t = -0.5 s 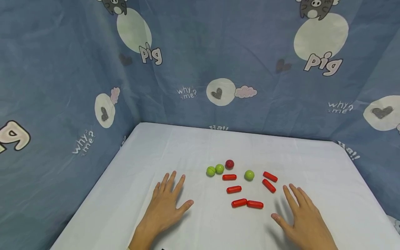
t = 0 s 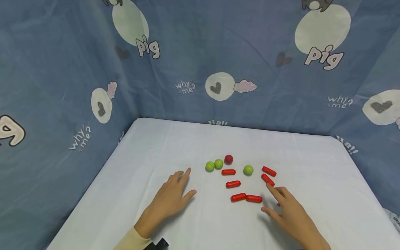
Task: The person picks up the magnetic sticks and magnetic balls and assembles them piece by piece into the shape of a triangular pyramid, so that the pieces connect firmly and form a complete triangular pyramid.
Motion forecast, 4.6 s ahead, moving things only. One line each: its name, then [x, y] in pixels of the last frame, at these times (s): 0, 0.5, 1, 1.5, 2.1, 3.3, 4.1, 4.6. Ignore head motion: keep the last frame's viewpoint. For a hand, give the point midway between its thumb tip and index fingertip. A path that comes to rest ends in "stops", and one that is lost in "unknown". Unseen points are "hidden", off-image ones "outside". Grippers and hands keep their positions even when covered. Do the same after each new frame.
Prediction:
green magnetic ball: [210, 166] [210, 166] [210, 166] [211, 173] [222, 183] [227, 198] [233, 200] [240, 201]
red magnetic stick: [254, 199] [254, 199] [254, 200] [255, 198] [250, 197] [239, 204] [242, 208] [247, 208]
left hand: [187, 178] [203, 165] [207, 166] [208, 173] [219, 184] [224, 199] [228, 202] [235, 201]
right hand: [256, 196] [246, 196] [246, 201] [247, 200] [244, 198] [233, 205] [231, 206] [235, 203]

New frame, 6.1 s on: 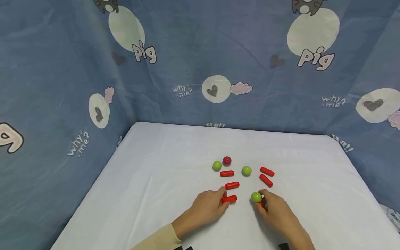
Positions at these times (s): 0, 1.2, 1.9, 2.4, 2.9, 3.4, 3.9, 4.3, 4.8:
green magnetic ball: [256, 198] [247, 199] [248, 199] [249, 199] stops
green magnetic ball: [217, 165] [217, 165] [217, 165] [217, 165] [217, 165] [217, 165] [217, 165] [212, 169] [217, 185]
red magnetic stick: [261, 206] [252, 217] stops
red magnetic stick: [229, 199] [233, 201] [236, 199] stops
left hand: [220, 200] [224, 202] [226, 198] [228, 198] [229, 198] [213, 167] [212, 166] [208, 170] [213, 186]
right hand: [249, 200] [239, 202] stops

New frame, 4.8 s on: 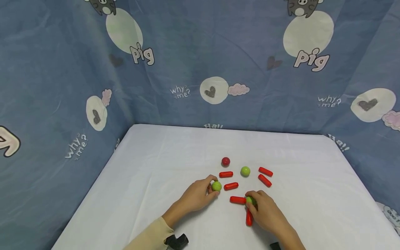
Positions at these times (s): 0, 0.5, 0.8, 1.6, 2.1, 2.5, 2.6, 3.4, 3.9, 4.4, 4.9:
green magnetic ball: [249, 201] [249, 200] [249, 201] [250, 199] [251, 198] [251, 199] [251, 199] [256, 203] stops
green magnetic ball: [216, 186] [222, 198] [223, 199] [226, 197] [226, 195] [227, 195] [227, 195] [232, 194] [236, 193] stops
red magnetic stick: [238, 200] [238, 200] [238, 200] [238, 199] [239, 198] [240, 198] [239, 198] [244, 199] [248, 198] stops
red magnetic stick: [231, 186] [231, 186] [231, 186] [231, 186] [231, 186] [231, 186] [231, 186] [231, 186] [227, 186] [220, 193] [225, 198]
left hand: [212, 187] [218, 198] [219, 199] [221, 198] [222, 197] [222, 197] [222, 197] [224, 189] [218, 187] [210, 195] [215, 202]

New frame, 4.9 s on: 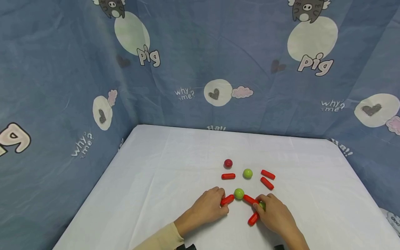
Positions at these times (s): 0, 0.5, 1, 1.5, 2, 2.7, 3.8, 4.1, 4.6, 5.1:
green magnetic ball: [261, 206] [261, 205] [258, 207] [257, 209] stops
red magnetic stick: [253, 219] [252, 218] [246, 215] [245, 215] [243, 212] stops
red magnetic stick: [227, 200] [230, 198] [230, 195] [231, 195] [232, 196] [233, 196] [237, 197] stops
left hand: [218, 203] [220, 202] [222, 198] [223, 198] [226, 203] [227, 203] [239, 174] [246, 172] [245, 174] [243, 171]
right hand: [248, 205] [247, 203] [244, 203] [243, 208] stops

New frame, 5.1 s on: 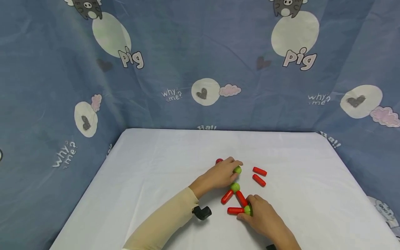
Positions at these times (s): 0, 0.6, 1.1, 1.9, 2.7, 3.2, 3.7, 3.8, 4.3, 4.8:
green magnetic ball: [238, 170] [221, 188] [218, 201] [218, 205] [219, 205] [220, 204] [221, 204] stops
left hand: [234, 170] [218, 189] [215, 201] [214, 205] [215, 205] [217, 202] [218, 204] stops

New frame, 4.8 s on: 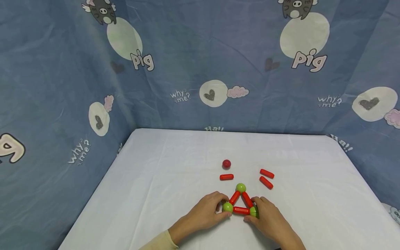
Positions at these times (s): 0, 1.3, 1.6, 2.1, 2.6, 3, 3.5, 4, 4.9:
red magnetic stick: [266, 183] [266, 183] [266, 183] [268, 182] [265, 180] [264, 177] [257, 170] [243, 173] [240, 180]
right hand: [240, 210] [255, 204] [263, 190] [261, 185] [262, 183] [259, 174] [252, 167] [237, 172] [232, 178]

